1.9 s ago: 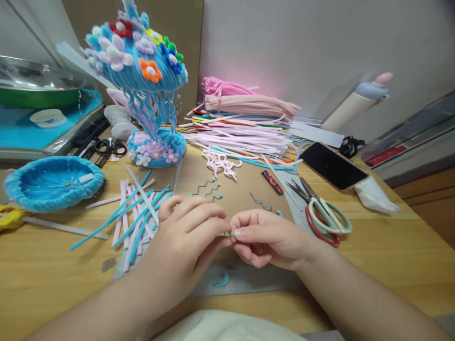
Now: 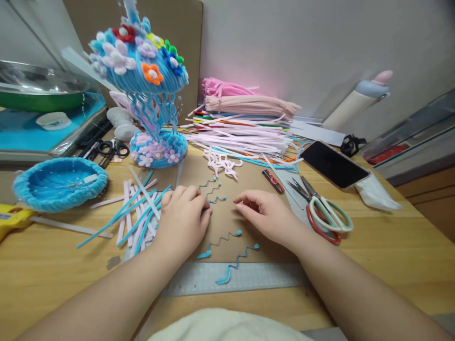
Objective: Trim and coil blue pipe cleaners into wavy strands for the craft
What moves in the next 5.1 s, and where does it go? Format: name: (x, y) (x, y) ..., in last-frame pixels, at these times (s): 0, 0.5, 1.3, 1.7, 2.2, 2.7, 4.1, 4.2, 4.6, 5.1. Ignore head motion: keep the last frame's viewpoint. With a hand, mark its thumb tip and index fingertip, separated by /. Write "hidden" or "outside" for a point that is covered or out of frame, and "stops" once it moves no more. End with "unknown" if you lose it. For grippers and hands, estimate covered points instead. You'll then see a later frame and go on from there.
wavy blue pipe cleaner: (213, 201) (220, 207) (221, 218) (226, 230) (217, 222) stops
wavy blue pipe cleaner: (210, 192) (210, 192) (210, 192) (210, 192) (210, 192) (212, 200) (227, 219) stops
left hand: (210, 209)/(208, 211) (217, 216)/(219, 209) (219, 224)/(228, 225) (224, 226)/(226, 232) (207, 207)/(210, 202) (206, 204)/(205, 207) (224, 222)/(229, 225) (223, 224)/(229, 226) stops
right hand: (238, 205)/(234, 206) (233, 213)/(234, 219) (226, 222)/(233, 233) (226, 228)/(235, 233) (236, 214)/(235, 220) (239, 204)/(236, 207) (229, 210)/(231, 229) (228, 217)/(234, 232) (227, 222)/(239, 230) (229, 221)/(236, 229)

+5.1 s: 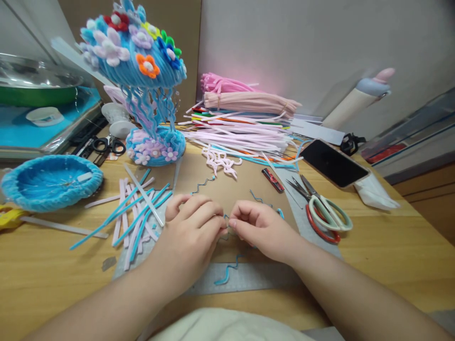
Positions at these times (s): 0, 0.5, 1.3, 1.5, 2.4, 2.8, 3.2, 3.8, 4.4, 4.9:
wavy blue pipe cleaner: (226, 218) (213, 213) stops
wavy blue pipe cleaner: (203, 184) (202, 184) (209, 201) (209, 200) (220, 206) (213, 202) (219, 211) (228, 217) (227, 223) (228, 222)
left hand: (223, 225)/(225, 229) (196, 193)/(196, 188) (201, 201)/(199, 201) (204, 203)/(200, 207) (209, 212)/(218, 203) (209, 214)/(212, 188) (216, 224)/(231, 222) (216, 228)/(227, 227) (217, 224)/(227, 223) (218, 219)/(224, 227)
right hand: (228, 221)/(235, 229) (238, 205)/(239, 211) (239, 192)/(236, 190) (237, 193)/(235, 192) (232, 208)/(237, 213) (233, 206)/(237, 213) (230, 218)/(235, 227) (229, 219)/(238, 230) (229, 225)/(228, 225) (237, 222)/(233, 226)

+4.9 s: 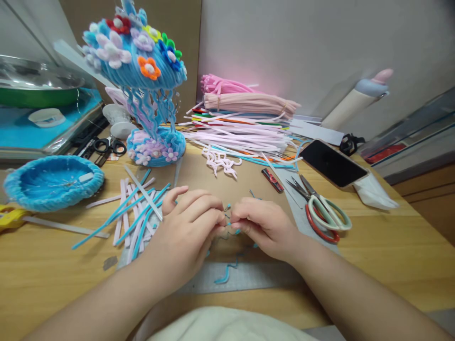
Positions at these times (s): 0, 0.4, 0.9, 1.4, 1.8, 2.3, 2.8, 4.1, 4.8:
red and black lighter: (272, 181) (272, 181) (272, 181) (272, 181) (272, 181) (272, 181) (272, 181) (272, 182) (256, 232)
wavy blue pipe cleaner: (235, 263) (235, 263) (235, 263) (245, 276) (234, 252) hidden hidden hidden hidden
wavy blue pipe cleaner: (228, 222) (204, 194) (203, 196) (202, 204) (205, 204) hidden hidden hidden hidden
wavy blue pipe cleaner: (261, 199) (261, 199) (268, 222) (247, 289) (235, 257) hidden hidden hidden hidden
bunch of wavy blue pipe cleaners: hidden hidden hidden hidden hidden (224, 241) (250, 203) stops
bunch of wavy pale pink pipe cleaners: (221, 162) (221, 162) (221, 162) (221, 162) (221, 162) (221, 162) (220, 160) (214, 203) (213, 195)
left hand: (218, 218)/(224, 226) (203, 196)/(202, 198) (199, 209)/(199, 193) (202, 202)/(200, 197) (206, 204)/(202, 199) (227, 227)/(227, 222) (233, 175)/(229, 171) (196, 227)/(216, 206) (249, 223)/(244, 223)
right hand: (237, 221)/(233, 225) (283, 175)/(281, 180) (266, 207)/(254, 196) (251, 258)/(229, 248) (240, 231)/(227, 227) (232, 238)/(226, 233) (273, 181)/(270, 177) (274, 189)/(271, 183) (250, 245)/(245, 247)

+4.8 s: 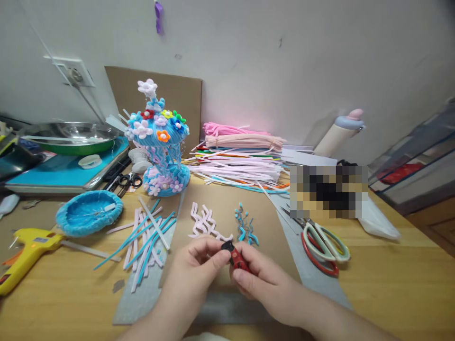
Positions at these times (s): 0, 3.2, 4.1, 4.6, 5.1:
blue fuzzy pipe-cleaner dome: (90, 212) (167, 288) (229, 262) stops
red and black lighter: (236, 257) (135, 197) stops
bunch of wavy blue pipe cleaners: (245, 226) (246, 247) (269, 241) stops
bunch of wavy pale pink pipe cleaners: (206, 224) (211, 189) (234, 209) (234, 209) (238, 207)
wavy pale pink pipe cleaner: hidden hidden (254, 206) (249, 205) (259, 193)
left hand: (233, 249)/(232, 250) (159, 260)/(161, 244) (203, 233)/(203, 225) (223, 209)/(231, 198) (232, 205)/(240, 207)
right hand: (235, 269)/(232, 272) (208, 211)/(201, 203) (263, 190)/(246, 192) (249, 200)/(248, 195) (272, 184)/(273, 185)

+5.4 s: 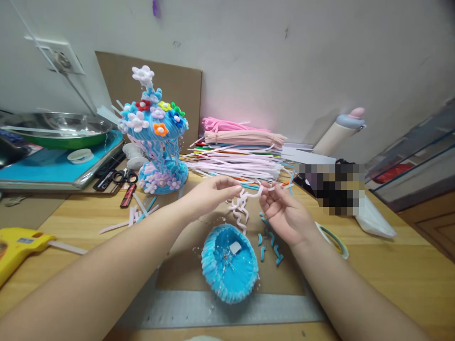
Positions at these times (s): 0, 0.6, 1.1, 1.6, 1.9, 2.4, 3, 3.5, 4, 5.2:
wavy pale pink pipe cleaner: (257, 192) (273, 221) (280, 254) (278, 258) (279, 281) (287, 272) (287, 230) (279, 229) (278, 228) (272, 227)
pile of cut blue and pink pipe cleaners: (138, 214) (138, 214) (138, 214) (138, 214) (138, 214) (138, 214) (147, 236) (145, 228) (142, 243) (142, 243)
translucent glue stick: (141, 206) (141, 206) (141, 206) (141, 206) (141, 206) (141, 206) (141, 206) (158, 212) (153, 208) (153, 208)
left hand: (240, 188)/(242, 191) (243, 240)/(245, 254) (228, 254)/(234, 254) (227, 265)/(233, 264) (229, 265)/(236, 266) (227, 263)/(233, 268) (152, 250)/(155, 218) (165, 238)/(166, 214) (116, 208)/(118, 202) unknown
right hand: (274, 185)/(274, 186) (245, 238)/(243, 235) (236, 245)/(241, 245) (236, 261)/(233, 261) (238, 263)/(236, 266) (239, 268)/(239, 272) (257, 243)/(261, 247) (255, 246)/(259, 249) (256, 246)/(258, 250) (251, 247)/(253, 250)

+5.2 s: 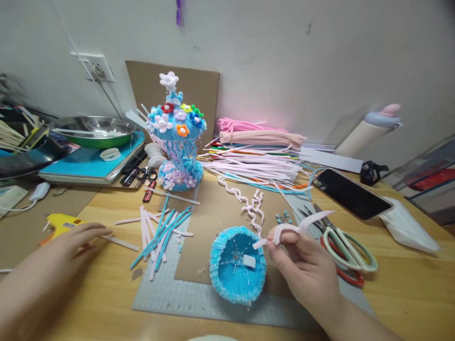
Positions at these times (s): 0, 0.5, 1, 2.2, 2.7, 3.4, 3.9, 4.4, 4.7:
wavy pale pink pipe cleaner: (291, 227) (293, 227) (293, 226) (283, 196) (303, 184) (321, 188) (323, 186) (325, 187) (327, 186)
translucent glue stick: (179, 198) (179, 198) (179, 198) (185, 196) (194, 160) (243, 148) (246, 185) (260, 177) hidden
translucent glue stick: (119, 242) (108, 239) (124, 248) (95, 231) stops
right hand: (269, 245)/(271, 248) (270, 245)/(273, 248) (271, 244)/(273, 247) (291, 208)/(291, 211) (297, 195)/(301, 200) (309, 199)/(312, 204) (313, 197)/(313, 202) stops

